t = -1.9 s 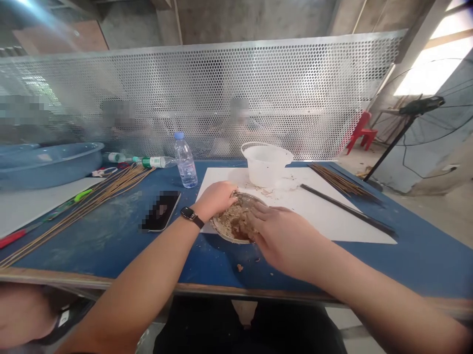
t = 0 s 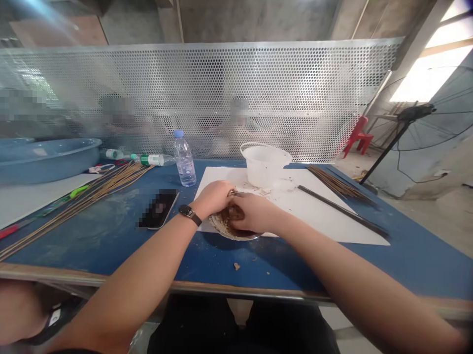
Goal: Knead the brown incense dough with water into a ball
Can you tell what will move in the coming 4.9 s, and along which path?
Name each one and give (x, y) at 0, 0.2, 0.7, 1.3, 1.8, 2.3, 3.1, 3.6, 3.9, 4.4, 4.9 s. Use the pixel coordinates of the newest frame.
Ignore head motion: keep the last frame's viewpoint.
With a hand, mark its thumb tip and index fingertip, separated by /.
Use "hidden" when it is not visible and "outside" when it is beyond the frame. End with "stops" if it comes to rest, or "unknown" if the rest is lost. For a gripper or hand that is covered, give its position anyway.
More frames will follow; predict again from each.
brown incense dough: (234, 212) (240, 206) (239, 223) (236, 219) (228, 220) (236, 216) (232, 219) (235, 215) (240, 214) (236, 212) (246, 207)
round metal bowl: (235, 222) (235, 221) (236, 221) (237, 222) (237, 217) (237, 223) (238, 216) (235, 221) (238, 220) (237, 217) (252, 213)
left hand: (230, 198)/(236, 198) (230, 198)/(236, 198) (235, 198)/(236, 199) (233, 199)/(232, 201) (236, 198)/(232, 199) (232, 197)/(230, 201) (234, 197)/(230, 200) (232, 198)/(231, 200) (232, 197)/(230, 199) (232, 197)/(228, 200) (253, 216)/(252, 208)
right hand: (236, 222)/(233, 210) (236, 213)/(234, 200) (243, 242)/(232, 212) (240, 213)/(232, 212) (221, 235)/(226, 220) (235, 210)/(231, 208) (222, 236)/(236, 218) (240, 211)/(230, 208) (241, 212)/(240, 216) (247, 212)/(241, 212) (257, 211)/(250, 203)

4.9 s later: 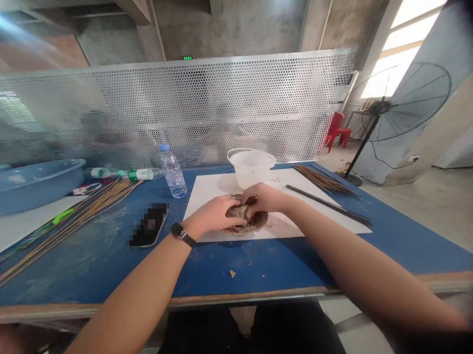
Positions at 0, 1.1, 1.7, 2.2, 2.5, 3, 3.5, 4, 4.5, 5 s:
brown incense dough: (237, 212) (234, 211) (237, 205) (241, 208) stops
round metal bowl: (243, 217) (243, 216) (245, 214) (250, 213) (252, 207) stops
left hand: (245, 220)/(243, 212) (236, 219)/(231, 212) (245, 212)/(235, 208) (245, 216)/(240, 208) (251, 209)/(243, 205) (246, 203)/(242, 201) (243, 206)/(240, 202) (244, 207)/(242, 204) (244, 206)/(241, 195) (243, 205)/(240, 194)
right hand: (248, 214)/(241, 207) (244, 196)/(242, 202) (240, 191)/(243, 200) (240, 183)/(249, 193) (241, 171)/(243, 179) (252, 163)/(255, 168) (258, 168)/(265, 169) (260, 170)/(266, 170) stops

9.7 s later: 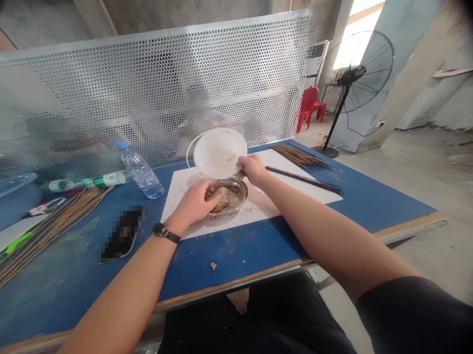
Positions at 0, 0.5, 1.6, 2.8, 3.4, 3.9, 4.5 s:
left hand: (220, 196)/(218, 183) (219, 194)/(219, 187) (221, 194)/(218, 187) (224, 201)/(225, 197) stops
right hand: (238, 164)/(242, 163) (237, 164)/(243, 163) (222, 155)/(224, 154) (235, 158)/(239, 156) (238, 163)/(242, 160) stops

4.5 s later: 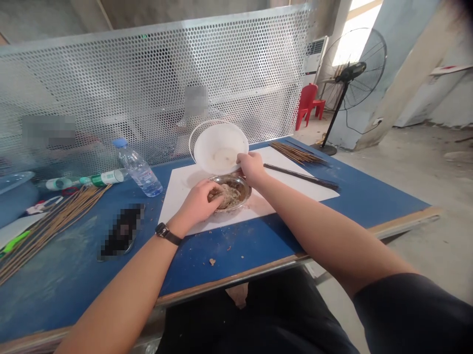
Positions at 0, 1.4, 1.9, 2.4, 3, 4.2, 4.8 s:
left hand: (222, 196)/(223, 194) (223, 197)/(221, 178) (223, 196)/(221, 178) (223, 197)/(221, 178) (223, 197)/(221, 178) (227, 199)/(220, 186) (221, 204)/(223, 191)
right hand: (238, 162)/(241, 159) (238, 162)/(241, 159) (238, 162)/(241, 158) (238, 161)/(242, 159) (239, 162)/(241, 159) (238, 148)/(238, 149) (225, 160)/(232, 165)

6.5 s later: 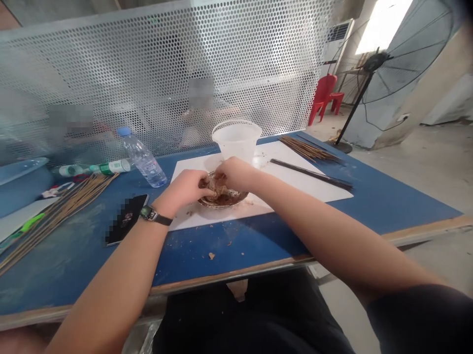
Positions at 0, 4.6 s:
brown incense dough: (217, 185) (215, 212)
right hand: (224, 184)/(218, 184) (231, 204)/(225, 209)

